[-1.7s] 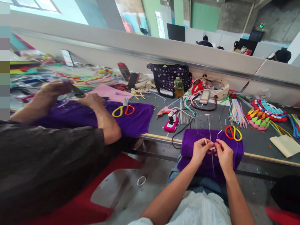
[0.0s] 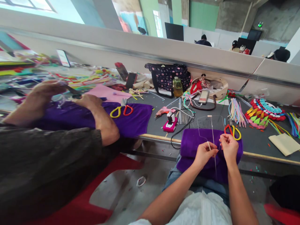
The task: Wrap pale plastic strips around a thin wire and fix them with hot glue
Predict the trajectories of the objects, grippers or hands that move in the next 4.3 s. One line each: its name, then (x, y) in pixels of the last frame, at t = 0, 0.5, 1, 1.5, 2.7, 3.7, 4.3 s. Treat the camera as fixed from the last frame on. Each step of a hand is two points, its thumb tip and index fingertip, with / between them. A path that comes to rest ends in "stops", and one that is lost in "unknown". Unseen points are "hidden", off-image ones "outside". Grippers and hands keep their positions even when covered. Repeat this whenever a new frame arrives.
left hand: (220, 151)/(217, 148) (215, 144)/(214, 140) (217, 146)/(214, 142) (214, 142)/(214, 141) (204, 133)/(206, 132) (203, 123)/(201, 123) (203, 121)/(200, 122)
right hand: (221, 135)/(221, 136) (217, 143)/(217, 141) (217, 145)/(217, 144) (213, 146)/(213, 143) (213, 148)/(213, 147) (213, 157)/(213, 154) (214, 156)/(213, 154)

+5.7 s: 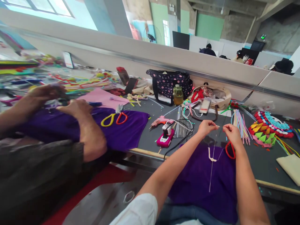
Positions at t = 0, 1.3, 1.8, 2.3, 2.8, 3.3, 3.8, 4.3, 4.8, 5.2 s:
thin wire frame with pale strips: (214, 151) (215, 136) (213, 128) (214, 122) (212, 116) stops
left hand: (220, 128)/(216, 128) (212, 119)/(213, 125) (212, 118)/(212, 124) (216, 123)/(216, 127) (214, 115)/(213, 120) (215, 117)/(212, 114) (212, 114)/(212, 116) (208, 109)/(208, 113) (208, 108)/(208, 112) (214, 115)/(214, 118)
right hand: (223, 127)/(223, 129) (227, 122)/(227, 124) (228, 120)/(228, 120) (225, 117)/(223, 118) (218, 114)/(216, 117) (213, 116)/(212, 117) (213, 116)/(212, 120) stops

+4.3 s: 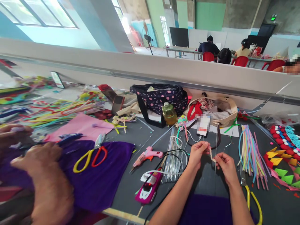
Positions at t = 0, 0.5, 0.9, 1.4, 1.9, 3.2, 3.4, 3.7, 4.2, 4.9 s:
thin wire frame with pale strips: (216, 154) (215, 155) (218, 152) (220, 153) (210, 140) (210, 141) (211, 141) (212, 142) (212, 143) (212, 144)
left hand: (209, 143)/(209, 146) (208, 143)/(209, 146) (217, 155)/(217, 154) (220, 160)/(218, 158) (211, 139)/(210, 138) (214, 141)/(213, 140) (214, 142)/(213, 140) (215, 143)/(214, 142) (214, 145)/(213, 145) (213, 148)/(212, 148)
right hand: (215, 156)/(214, 159) (215, 157)/(214, 159) (217, 155)/(217, 156) (221, 153)/(218, 154) (213, 159)/(212, 159) (210, 157)/(210, 156) stops

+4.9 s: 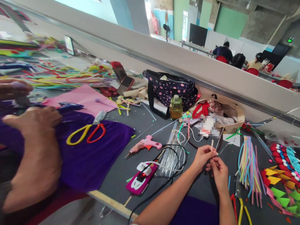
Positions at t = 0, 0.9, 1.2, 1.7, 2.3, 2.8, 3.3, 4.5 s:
thin wire frame with pale strips: (215, 149) (216, 151) (216, 153) (219, 158) (219, 157) (220, 157) (220, 155) (215, 157)
left hand: (217, 152)/(215, 152) (215, 152)/(216, 152) (217, 155)/(215, 153) (221, 160)/(218, 157) (221, 161)/(219, 158) (220, 159)/(220, 157) (221, 158)/(220, 155) (217, 157)/(217, 156)
right hand: (211, 161)/(210, 162) (212, 161)/(210, 162) (215, 161)/(213, 162) (222, 160)/(220, 162) (223, 161)/(221, 163) (223, 160)/(222, 162) (224, 158)/(222, 161) (217, 161)/(217, 163)

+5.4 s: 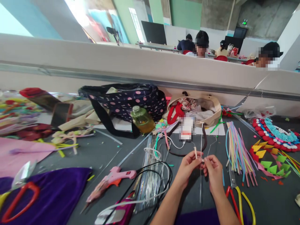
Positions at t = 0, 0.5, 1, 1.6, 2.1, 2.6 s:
scissors with red and yellow handles: (234, 188) (234, 188) (234, 188) (235, 191) (234, 191) (221, 179)
right hand: (204, 158)/(204, 162) (201, 160)/(203, 163) (205, 158)/(205, 162) (237, 194)/(239, 190) (239, 206)/(243, 189) (225, 190)/(229, 176)

